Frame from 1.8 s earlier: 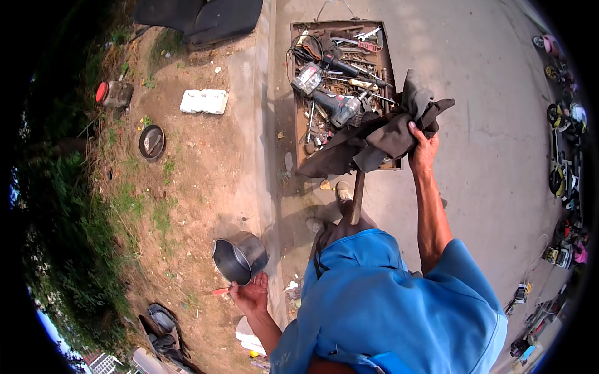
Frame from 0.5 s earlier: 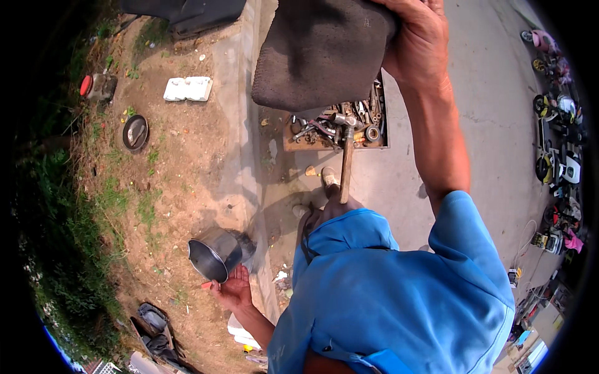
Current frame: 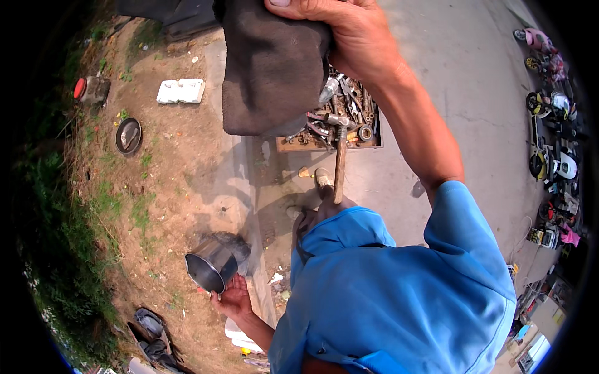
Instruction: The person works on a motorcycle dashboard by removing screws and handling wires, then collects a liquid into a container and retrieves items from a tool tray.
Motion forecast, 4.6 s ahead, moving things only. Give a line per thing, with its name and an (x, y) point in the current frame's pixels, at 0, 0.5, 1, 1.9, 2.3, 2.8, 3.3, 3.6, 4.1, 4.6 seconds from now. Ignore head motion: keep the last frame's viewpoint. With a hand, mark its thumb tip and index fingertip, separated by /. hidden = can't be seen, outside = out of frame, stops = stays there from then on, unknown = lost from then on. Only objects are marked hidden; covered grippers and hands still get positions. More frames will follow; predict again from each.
steel pot with spout: (212, 266) (209, 260) (208, 248) (205, 164) (196, 166) (199, 153) (195, 157) (198, 155) (197, 152) (197, 149)
dark brown and grey cloth: (274, 65) (356, 50) (351, 103) (322, 84) stops
dirty dark work gloves: (300, 30) (300, 30) (300, 30) (300, 30) (296, 39) (333, 22) (344, 22) (320, 19) (304, 22) (304, 22)
black corded power tool: (322, 45) (322, 45) (322, 45) (322, 45) (322, 45) (322, 45) (322, 45) (322, 45) (322, 45) (321, 32)
left hand: (211, 293)/(220, 273) (208, 288)/(218, 270) (203, 276)/(215, 259) (185, 178)/(200, 175) (178, 180)/(194, 179) (180, 166)/(196, 166) (176, 169)/(192, 169) (177, 168)/(194, 169) (176, 162)/(192, 164) (176, 159)/(192, 160)
right hand: outside (357, 42)/(356, 20) (356, 120)/(357, 105) (322, 51)/(324, 42) (299, 48)/(314, 42) (336, 34)/(350, 35) (351, 34)/(362, 33) (328, 34)/(344, 26) (338, 65)/(341, 55) (337, 73)/(338, 63)

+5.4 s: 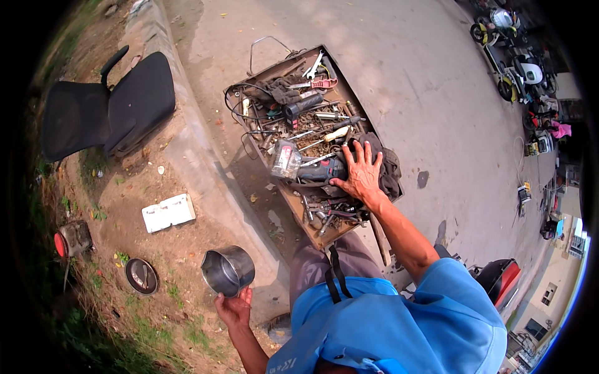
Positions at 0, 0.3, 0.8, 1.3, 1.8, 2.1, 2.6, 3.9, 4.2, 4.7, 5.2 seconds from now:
steel pot with spout: (228, 270) (230, 266) (232, 262) (230, 268) (229, 282) (231, 289) (229, 286) (225, 267) (223, 269) (221, 274) (211, 286)
dark brown and grey cloth: (379, 170) (370, 178) (356, 201) (352, 208) (352, 208) (352, 208) (352, 208) (415, 157) (392, 145) (343, 172) (363, 170)
cordless impact wrench: (307, 166) (307, 166) (307, 166) (307, 166) (305, 159) (293, 121) (294, 110) stops
left hand: (218, 294)/(227, 279) (220, 291)/(228, 275) (221, 288)/(230, 272) (221, 294)/(228, 276) (224, 308)/(230, 289) (226, 314)/(232, 296) (224, 311)/(231, 293) (216, 295)/(224, 275) (214, 297)/(222, 278) (213, 301)/(220, 281) (204, 312)/(212, 293)
right hand: (337, 180)/(345, 148) (366, 196)/(363, 185) (341, 235)/(337, 227) (324, 204)/(322, 187) (313, 174)/(309, 161) (302, 141)/(303, 129) (319, 168)/(323, 136) (438, 163)/(443, 153) (412, 147)/(415, 138) (333, 181)/(338, 170) (287, 184)/(289, 180)

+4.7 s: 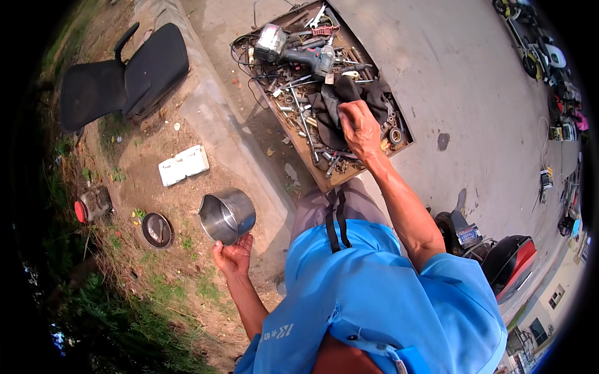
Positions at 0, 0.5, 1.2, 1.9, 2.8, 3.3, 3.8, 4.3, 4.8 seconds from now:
steel pot with spout: (227, 215) (217, 228) (230, 193) (415, 221) (452, 317) (443, 317) (422, 305) (401, 322) (393, 341)
dark brown and grey cloth: (348, 110) (367, 108) (367, 108) (367, 108) hidden hidden hidden hidden hidden
small metal wrench: hidden hidden (326, 148) (405, 302) (390, 347) (367, 359) outside outside (445, 364)
left hand: (217, 242)/(227, 224) (208, 254)/(218, 237) (213, 223)/(228, 204) (400, 237)/(404, 214) (461, 317)/(457, 310) (449, 319)/(446, 313) (424, 309)/(419, 302) (400, 328)/(395, 325) (390, 348)/(388, 344)
right hand: (339, 120)/(343, 109) (298, 129)/(300, 125) (328, 148)/(331, 144) (407, 302)/(406, 298) (390, 349)/(390, 345) (366, 363)/(367, 361) outside outside (446, 363)/(448, 361)

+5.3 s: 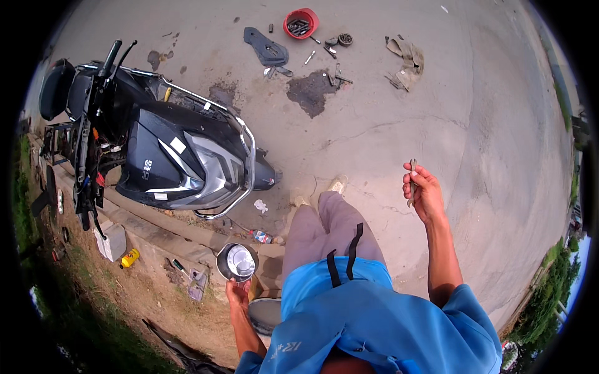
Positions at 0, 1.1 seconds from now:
steel pot with spout: (238, 263) (367, 209)
small metal wrench: (412, 182) (423, 216)
left hand: (232, 277)/(233, 272) (372, 219)/(359, 221)
right hand: (413, 173)/(406, 167) (422, 212)/(421, 222)

